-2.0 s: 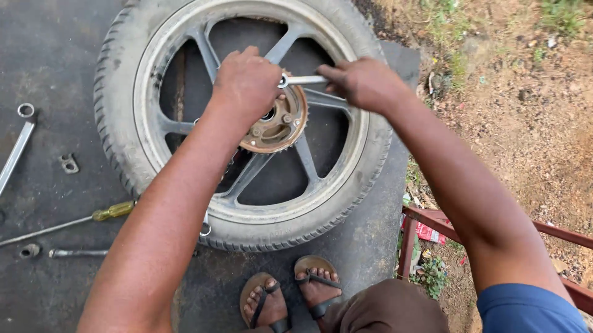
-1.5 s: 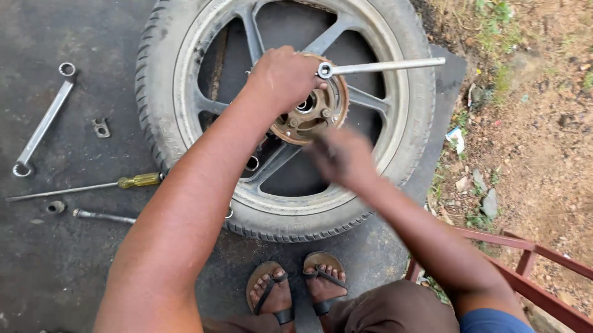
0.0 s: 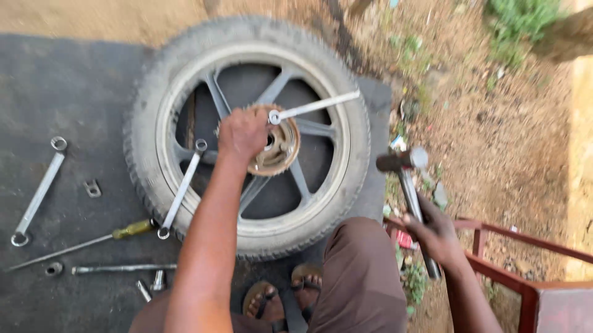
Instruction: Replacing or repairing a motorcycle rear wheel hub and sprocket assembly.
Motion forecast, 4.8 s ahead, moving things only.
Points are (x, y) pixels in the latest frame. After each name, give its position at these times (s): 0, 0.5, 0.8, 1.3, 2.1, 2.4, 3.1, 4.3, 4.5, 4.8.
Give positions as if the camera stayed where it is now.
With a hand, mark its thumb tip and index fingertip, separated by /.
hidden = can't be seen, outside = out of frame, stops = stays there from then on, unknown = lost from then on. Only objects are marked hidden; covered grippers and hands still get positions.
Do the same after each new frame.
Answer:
socket wrench with long steel handle: (313, 106) (314, 119) (316, 118) (310, 121) (316, 119) (312, 114) (303, 119) (312, 122) stops
steel-handled hammer: (410, 194) (342, 186) (301, 133) (290, 134) (298, 126) (293, 135) (337, 98) (352, 242) stops
left hand: (277, 120)/(262, 117) (265, 129)/(255, 128) (264, 131)/(257, 128) (272, 133)/(260, 130) (275, 136)/(258, 135) (273, 136)/(259, 135) (275, 138)/(259, 136) (275, 142)/(259, 140) (275, 139)/(259, 139) (281, 139)/(261, 137)
right hand: (406, 219)/(414, 192) (347, 202)/(349, 176) (306, 141)/(306, 127) (290, 139)/(298, 126) (299, 132)/(306, 126) (293, 136)/(299, 125) (314, 115)/(318, 113) (381, 161)/(376, 167) (381, 93)/(364, 99) (378, 89)/(365, 100)

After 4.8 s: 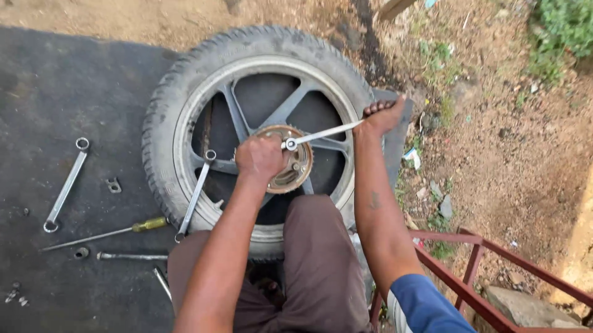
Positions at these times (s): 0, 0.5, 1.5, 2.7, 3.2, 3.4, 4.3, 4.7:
double-ended ring spanner: (195, 197) (195, 197) (195, 197) (325, 294) (394, 186) (384, 176) (385, 162) (377, 152)
left hand: (294, 154)/(274, 150) (300, 154)/(283, 143) (290, 147)/(287, 137) (288, 157)/(282, 140) (289, 156)/(277, 142) (290, 155)/(277, 142) (287, 156)/(272, 140) (286, 156)/(270, 141)
right hand: (405, 99)/(390, 109) (404, 104)/(388, 114) (380, 121)/(388, 120) (318, 282)/(309, 277) (387, 213)/(395, 200) (381, 201)/(384, 190) (442, 177)/(428, 178) (435, 172)/(424, 177)

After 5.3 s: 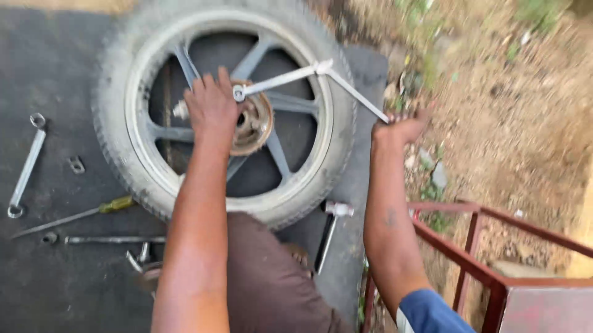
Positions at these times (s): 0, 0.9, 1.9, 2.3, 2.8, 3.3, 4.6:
socket wrench with long steel handle: (282, 80) (275, 84) (275, 101) (276, 94) (268, 96) (276, 89) (274, 84)
double-ended ring spanner: (357, 94) (351, 95) (349, 106) (353, 107) (346, 99) (356, 89) (335, 94)
left hand: (246, 104)/(218, 68) (242, 109)/(219, 102) (236, 118)/(217, 114) (229, 110)/(217, 101) (231, 115)/(211, 107) (237, 103)/(219, 95) (238, 98)/(215, 98)
right hand: (424, 102)/(414, 110) (420, 105)/(404, 111) (411, 109)/(405, 122) (420, 109)/(412, 118) (426, 104)/(410, 115) (432, 94)/(418, 110) (401, 107)/(393, 117)

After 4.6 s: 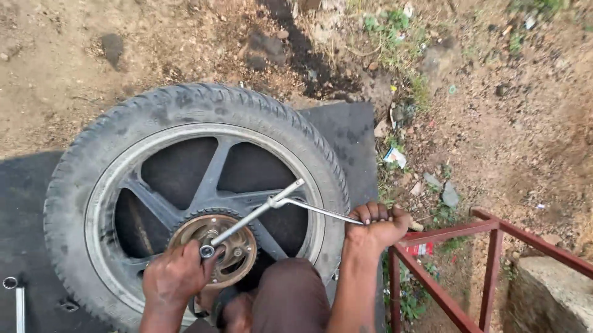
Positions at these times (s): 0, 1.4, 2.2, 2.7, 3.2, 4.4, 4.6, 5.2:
socket wrench with long steel handle: (253, 216) (251, 231) (261, 234) (248, 222) (249, 222) (253, 225) (241, 232) (244, 271)
double-ended ring spanner: (322, 212) (339, 229) (339, 215) (303, 237) (343, 241) (346, 274) stops
left hand: (216, 251)/(191, 258) (206, 263)/(180, 273) (218, 263)/(187, 267) (206, 257)/(181, 251) (213, 258)/(185, 254) (215, 256)/(169, 236) (208, 265)/(156, 243) (203, 297)/(159, 270)
right hand: (396, 208)/(390, 220) (406, 218)/(400, 232) (383, 205)/(378, 217) (321, 277)/(321, 263) (345, 276)/(346, 267) (313, 277)/(322, 255) (306, 255)/(319, 235) (307, 279)/(323, 250)

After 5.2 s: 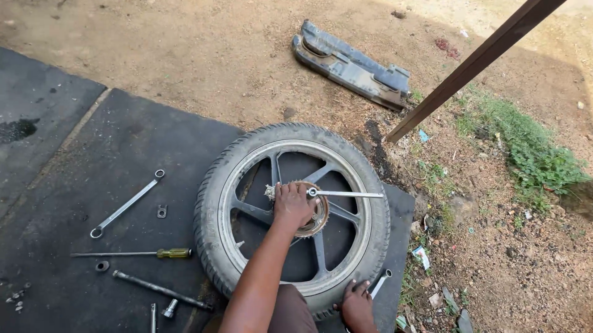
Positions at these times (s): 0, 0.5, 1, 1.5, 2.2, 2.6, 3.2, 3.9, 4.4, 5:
socket wrench with long steel handle: (345, 193) (347, 190) (345, 196) (340, 206) (343, 202) (340, 206) (339, 206) (336, 214) (333, 216) (335, 222)
small whitish rag: (270, 191) (270, 191) (270, 191) (270, 191) (270, 191) (266, 213) (379, 249) (377, 219) (369, 214) (374, 210)
left hand: (319, 200)/(301, 185) (321, 192)/(302, 185) (316, 199)/(300, 194) (313, 209)/(299, 201) (316, 208)/(302, 206) (313, 213)/(301, 208) (314, 209)/(302, 209) (313, 218)/(295, 217) (312, 217)/(294, 216) (307, 226)/(291, 223)
right hand: (336, 307)/(357, 280) (347, 299)/(360, 276) (370, 308)/(366, 283) (391, 254)/(392, 227) (293, 248)/(286, 241) (268, 225)/(259, 227) (348, 262)/(346, 258) (369, 233)/(371, 234) (371, 221)/(367, 221) (384, 212)/(375, 211)

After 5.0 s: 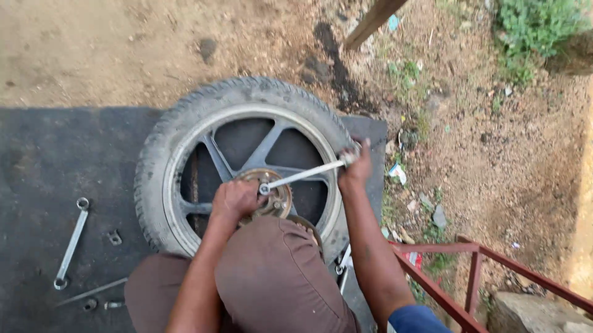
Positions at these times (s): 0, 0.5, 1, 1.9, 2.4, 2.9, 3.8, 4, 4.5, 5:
small whitish rag: (349, 157) (336, 153) (341, 167) (334, 165) (349, 183) (329, 161) (334, 171) (326, 154) (335, 163) (329, 164)
left hand: (269, 195)/(250, 194) (269, 193)/(250, 192) (271, 196)/(251, 194) (270, 200)/(259, 190) (262, 201)/(252, 190) (276, 197)/(267, 178) (270, 196)/(254, 190) (269, 191)/(253, 187) (265, 196)/(253, 189) (269, 197)/(255, 192)
right hand: (364, 143)/(352, 141) (347, 141)/(353, 129) (354, 149)/(353, 140) (337, 144)/(335, 143) (363, 163)/(354, 159) (344, 137)/(338, 135) (354, 158)/(346, 150) (341, 142)/(340, 135) (351, 152)/(346, 146) (356, 154)/(340, 157)

